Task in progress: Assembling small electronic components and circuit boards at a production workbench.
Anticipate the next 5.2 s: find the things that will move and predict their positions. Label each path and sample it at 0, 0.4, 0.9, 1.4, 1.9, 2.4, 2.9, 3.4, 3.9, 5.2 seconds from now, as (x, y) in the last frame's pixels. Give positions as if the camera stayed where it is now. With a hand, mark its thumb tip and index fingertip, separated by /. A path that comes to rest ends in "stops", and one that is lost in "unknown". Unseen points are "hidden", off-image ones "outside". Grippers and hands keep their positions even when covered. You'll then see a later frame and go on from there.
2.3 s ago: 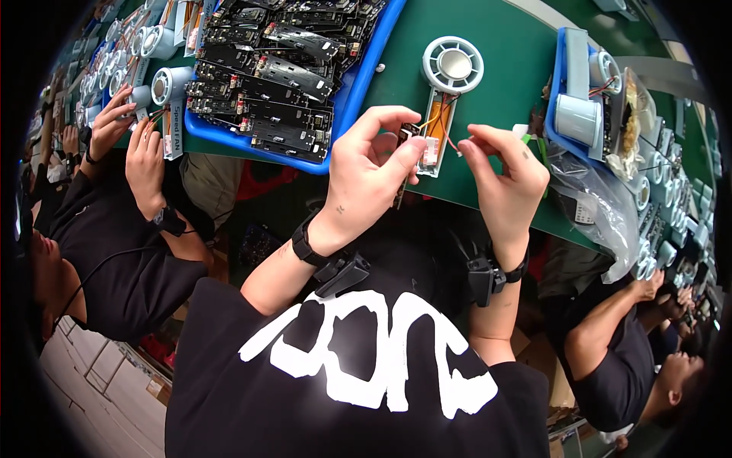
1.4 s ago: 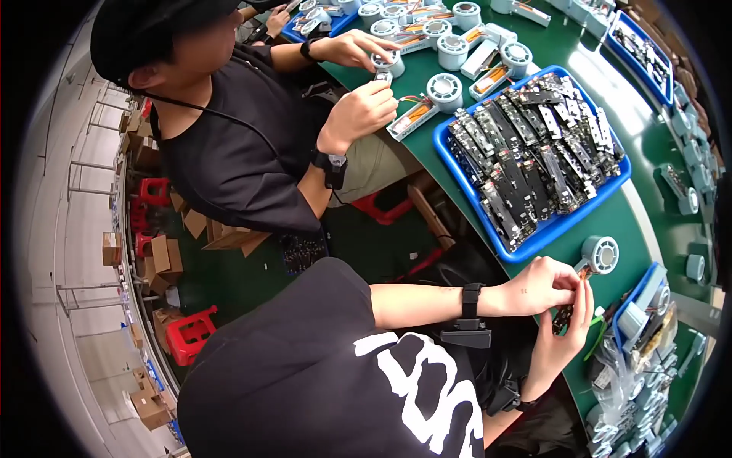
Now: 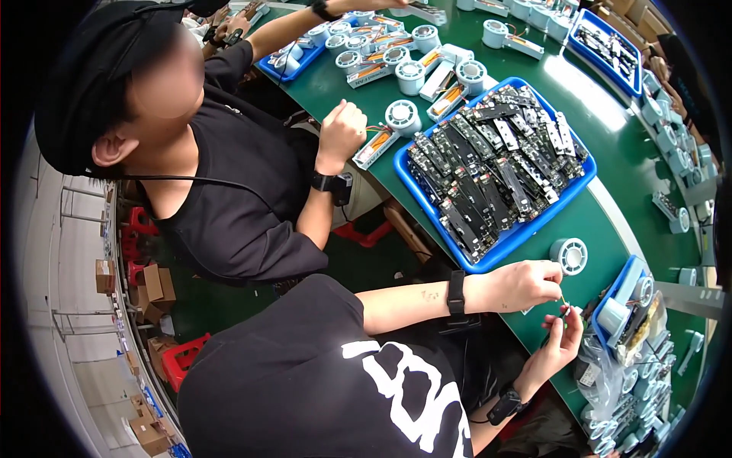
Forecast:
narrow black circuit board: (563, 318) (557, 319) (549, 319) (547, 320) (546, 319) (547, 315) (545, 318) (551, 307) (557, 320) (554, 331)

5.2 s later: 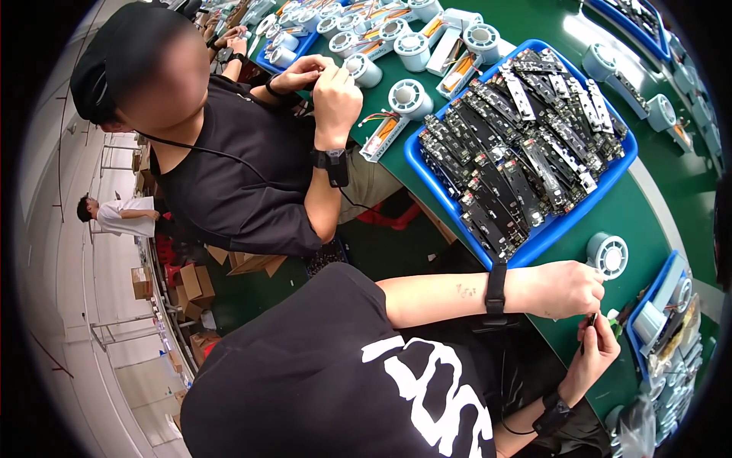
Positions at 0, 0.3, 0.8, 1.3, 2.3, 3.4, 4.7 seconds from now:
narrow black circuit board: (587, 332) (591, 319) (622, 286) (622, 271) (589, 308) (591, 321) (581, 302)
left hand: (582, 312)/(580, 306) (589, 309)/(590, 298) (580, 302)/(582, 286) (594, 271)/(587, 260) (585, 294)/(587, 290) (586, 299)/(581, 298) (574, 300)/(583, 293)
right hand: (589, 326)/(594, 310) (587, 322)/(597, 307) (616, 292)/(626, 274) (620, 279)/(625, 261) (581, 312)/(596, 298) (588, 312)/(600, 302) (580, 311)/(581, 296)

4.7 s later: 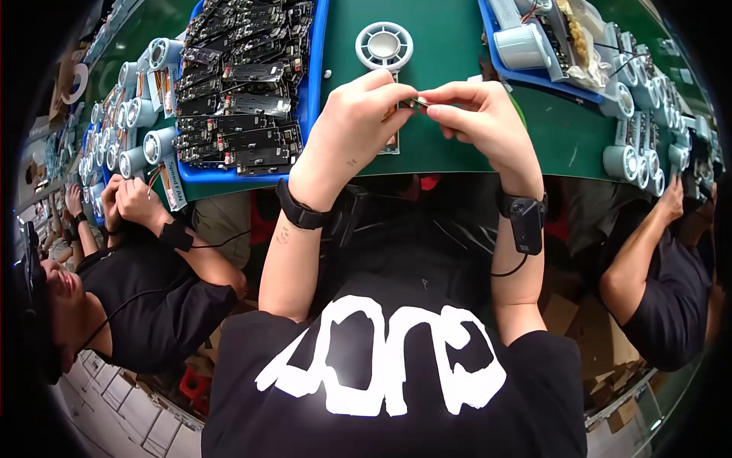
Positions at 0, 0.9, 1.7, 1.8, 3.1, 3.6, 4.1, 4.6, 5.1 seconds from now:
narrow black circuit board: (421, 105) (419, 106) hidden hidden (422, 96) (463, 118) (448, 92) (444, 109) (416, 107)
left hand: (411, 112)/(410, 97) (404, 111)/(401, 104) (423, 108)/(416, 111) (421, 108)/(414, 111) (391, 101)/(381, 82) (402, 105)/(401, 94) (405, 95)/(399, 93) (406, 120)/(404, 107) (381, 118)/(384, 90)
right hand: (428, 113)/(416, 101) (426, 113)/(414, 100) (470, 106)/(461, 97) (469, 105)/(460, 95) (427, 107)/(417, 91) (453, 97)/(444, 85) (444, 93)/(438, 76) (440, 109)/(437, 94) (411, 113)/(412, 95)

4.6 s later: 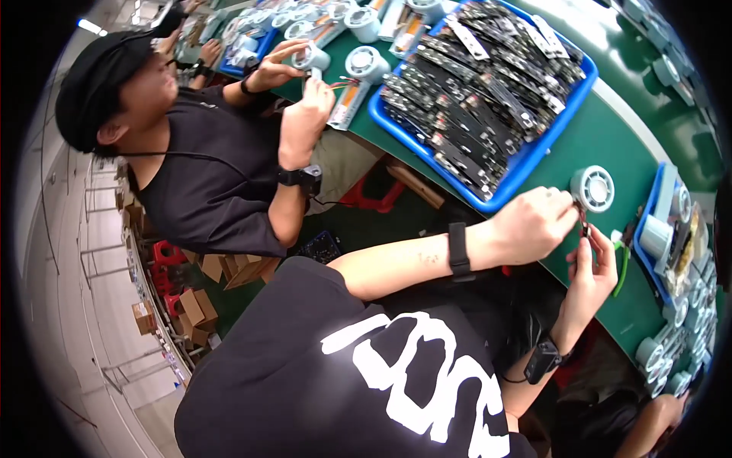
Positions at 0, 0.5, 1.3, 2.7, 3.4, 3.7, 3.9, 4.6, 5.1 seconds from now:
light blue handheld fan housing: (588, 196) (588, 196) (578, 196) (630, 81) (608, 18) (617, 29) (624, 26) (655, 67) (655, 67)
narrow black circuit board: (584, 238) (599, 241) (577, 235) (636, 102) hidden hidden hidden (660, 86) (660, 86)
narrow black circuit board: hidden hidden hidden hidden hidden hidden hidden (533, 22) (571, 45)
left hand: (560, 226)/(566, 217) (548, 211)/(564, 196) (545, 218)/(563, 197) (545, 227)/(562, 216) (553, 229)/(569, 211) (556, 233)/(572, 215) (553, 233)/(570, 217) (548, 230)/(555, 220) (526, 226)/(533, 206)
right hand: (583, 236)/(587, 224) (567, 225)/(575, 213) (568, 206)/(579, 199) (625, 117)/(636, 97) (608, 41)/(612, 23) (616, 50)/(624, 34) (610, 40)/(618, 31) (544, 34)/(550, 34) (569, 46)/(568, 40)

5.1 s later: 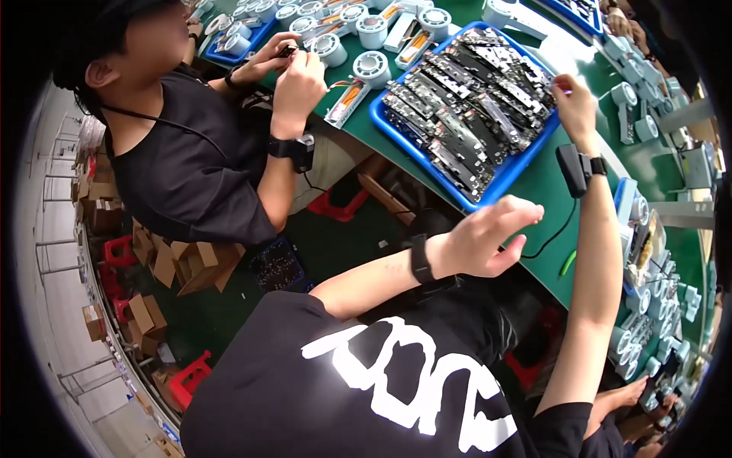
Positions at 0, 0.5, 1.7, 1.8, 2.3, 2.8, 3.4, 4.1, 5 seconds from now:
light blue handheld fan housing: (363, 80) (363, 80) (554, 214) stops
narrow black circuit board: (551, 82) (556, 155) (538, 287) (533, 295) (498, 235) (522, 223) (527, 227) (523, 233) (518, 220)
left hand: (511, 227)/(522, 208) (347, 123)/(328, 110) (527, 240)/(510, 230) (519, 244)/(503, 232) (506, 258)/(512, 234) (540, 228)/(538, 217) (545, 233)/(544, 223) (537, 235)/(546, 221) (534, 221)/(538, 215)
right hand: (550, 84)/(549, 78) (560, 180)/(565, 170) (557, 295)/(569, 289) (551, 294)/(563, 287) (532, 251)/(541, 240) (544, 230)/(548, 210) (546, 236)/(551, 227) (544, 232)/(551, 220) (535, 247)/(540, 237)

